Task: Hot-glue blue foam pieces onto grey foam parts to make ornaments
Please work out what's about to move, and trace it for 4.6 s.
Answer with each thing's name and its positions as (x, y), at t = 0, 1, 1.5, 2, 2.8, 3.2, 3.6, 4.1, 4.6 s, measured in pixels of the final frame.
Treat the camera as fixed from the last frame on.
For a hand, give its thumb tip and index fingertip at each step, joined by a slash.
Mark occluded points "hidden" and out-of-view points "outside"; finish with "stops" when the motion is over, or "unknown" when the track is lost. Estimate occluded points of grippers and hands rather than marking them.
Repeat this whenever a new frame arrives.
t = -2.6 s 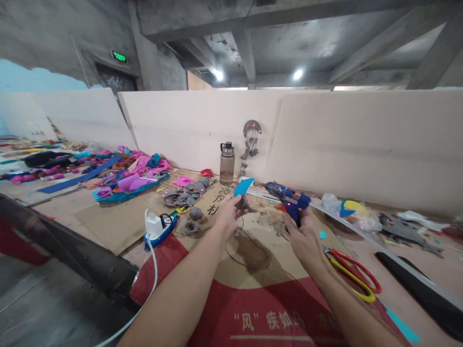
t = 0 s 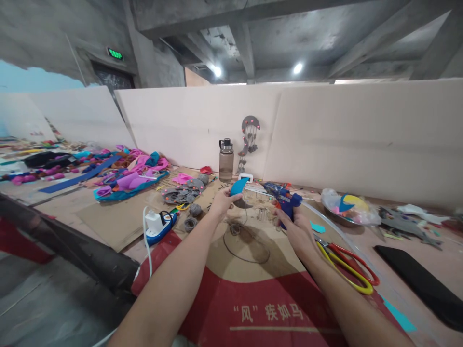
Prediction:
blue and grey foam crescent ornament with string: (239, 189) (244, 181) stops
left hand: (245, 195)/(239, 195) (250, 191)/(247, 187) stops

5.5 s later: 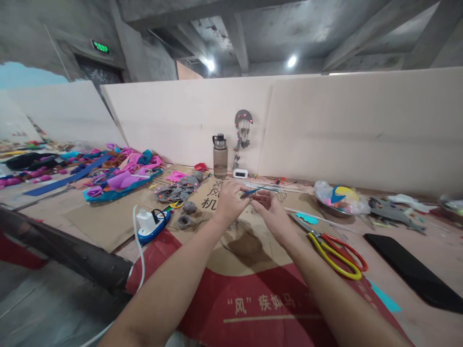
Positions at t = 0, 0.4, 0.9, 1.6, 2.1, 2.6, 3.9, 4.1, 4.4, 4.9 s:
blue and grey foam crescent ornament with string: (250, 193) (259, 191) (258, 191) (263, 192) (261, 193) (263, 192) (247, 187) (232, 179) stops
blue hot glue gun: hidden hidden (262, 210) (262, 210) (262, 210) (262, 210) (262, 210) (262, 210) (267, 209) (276, 195)
left hand: (249, 195)/(249, 193) (255, 196)/(253, 195) (257, 193)/(251, 194) (262, 202)/(255, 198) (263, 205)/(260, 204) (261, 203)/(262, 202) (250, 193)/(247, 193) (236, 183)/(233, 185) (234, 181)/(231, 182) (237, 184)/(234, 187)

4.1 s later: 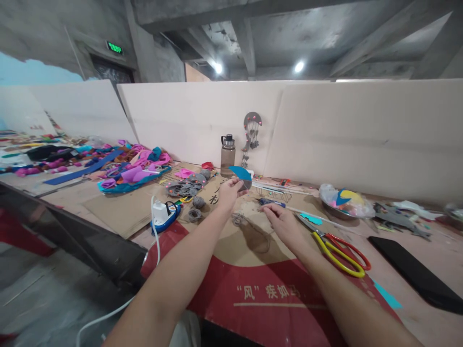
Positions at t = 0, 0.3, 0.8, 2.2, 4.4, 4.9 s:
blue and grey foam crescent ornament with string: (242, 176) (241, 173) (242, 175) (247, 183) (244, 206) (250, 206)
blue hot glue gun: (272, 203) (274, 206) (284, 193) (274, 194) (274, 187) (289, 190)
left hand: (245, 180)/(242, 182) (244, 178)/(241, 179) (247, 181)/(244, 183) (251, 190)/(248, 193) (291, 215)/(300, 204) (249, 210)/(244, 214)
right hand: (264, 208)/(260, 212) (277, 208)/(278, 213) (284, 205)/(284, 203) (271, 206)/(269, 199) (277, 207)/(276, 200) (280, 201)/(282, 196)

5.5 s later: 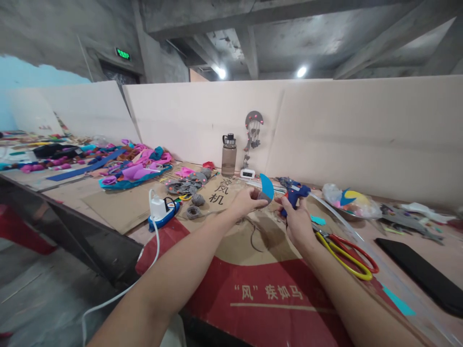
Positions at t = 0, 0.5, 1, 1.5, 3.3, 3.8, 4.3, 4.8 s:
blue and grey foam crescent ornament with string: (266, 190) (293, 187) (292, 185) (274, 191) hidden (238, 172) (244, 176) (244, 176)
blue hot glue gun: (294, 191) (311, 186) (309, 183) (291, 185) (265, 209) stops
left hand: (268, 204)/(262, 199) (274, 205)/(268, 202) (258, 179)/(258, 181) (268, 207)/(275, 210) unknown
right hand: (281, 196)/(287, 191) (291, 194)/(303, 190) (291, 192)/(301, 190) (277, 196)/(284, 193) unknown

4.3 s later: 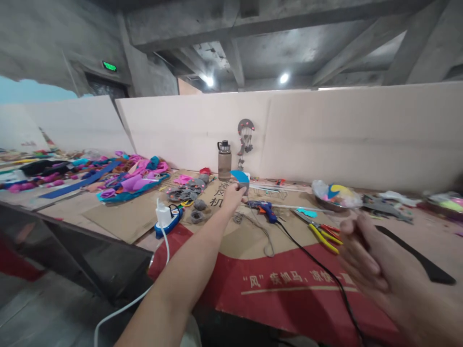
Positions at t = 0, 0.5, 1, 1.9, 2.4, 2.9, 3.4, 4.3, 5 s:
blue and grey foam crescent ornament with string: (241, 179) (242, 180) (237, 180) (247, 185) (251, 187) (252, 187) (252, 187) (254, 184) (255, 184)
blue hot glue gun: (263, 208) (263, 208) (263, 208) (290, 185) (289, 188) (284, 190) (284, 192) (278, 194) (278, 194)
left hand: (245, 189)/(247, 190) (249, 189)/(251, 190) (244, 187)/(246, 187) (251, 196)/(252, 197) (256, 198)/(257, 199) stops

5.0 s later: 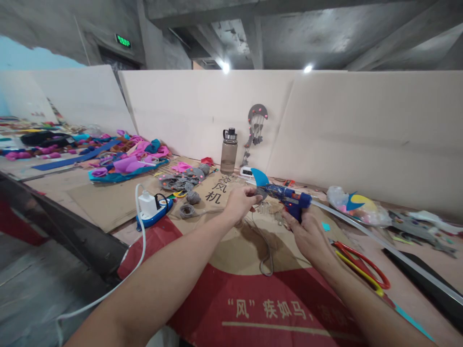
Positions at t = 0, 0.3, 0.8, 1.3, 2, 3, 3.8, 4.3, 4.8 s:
blue and grey foam crescent ornament with string: (260, 181) (260, 180) (258, 179) (257, 178) (256, 176) (261, 182) (260, 184) (270, 191) hidden
blue hot glue gun: (290, 200) (291, 200) (292, 199) (294, 199) (295, 199) (285, 217) (292, 216) (297, 216) (297, 216)
right hand: (283, 209)/(283, 208) (284, 209)/(284, 208) (285, 208)/(284, 205) (287, 208)/(285, 210) (287, 208)/(285, 211) (288, 210)/(293, 216) (263, 201)/(268, 203) (260, 207)/(270, 192) (272, 197)/(272, 201)

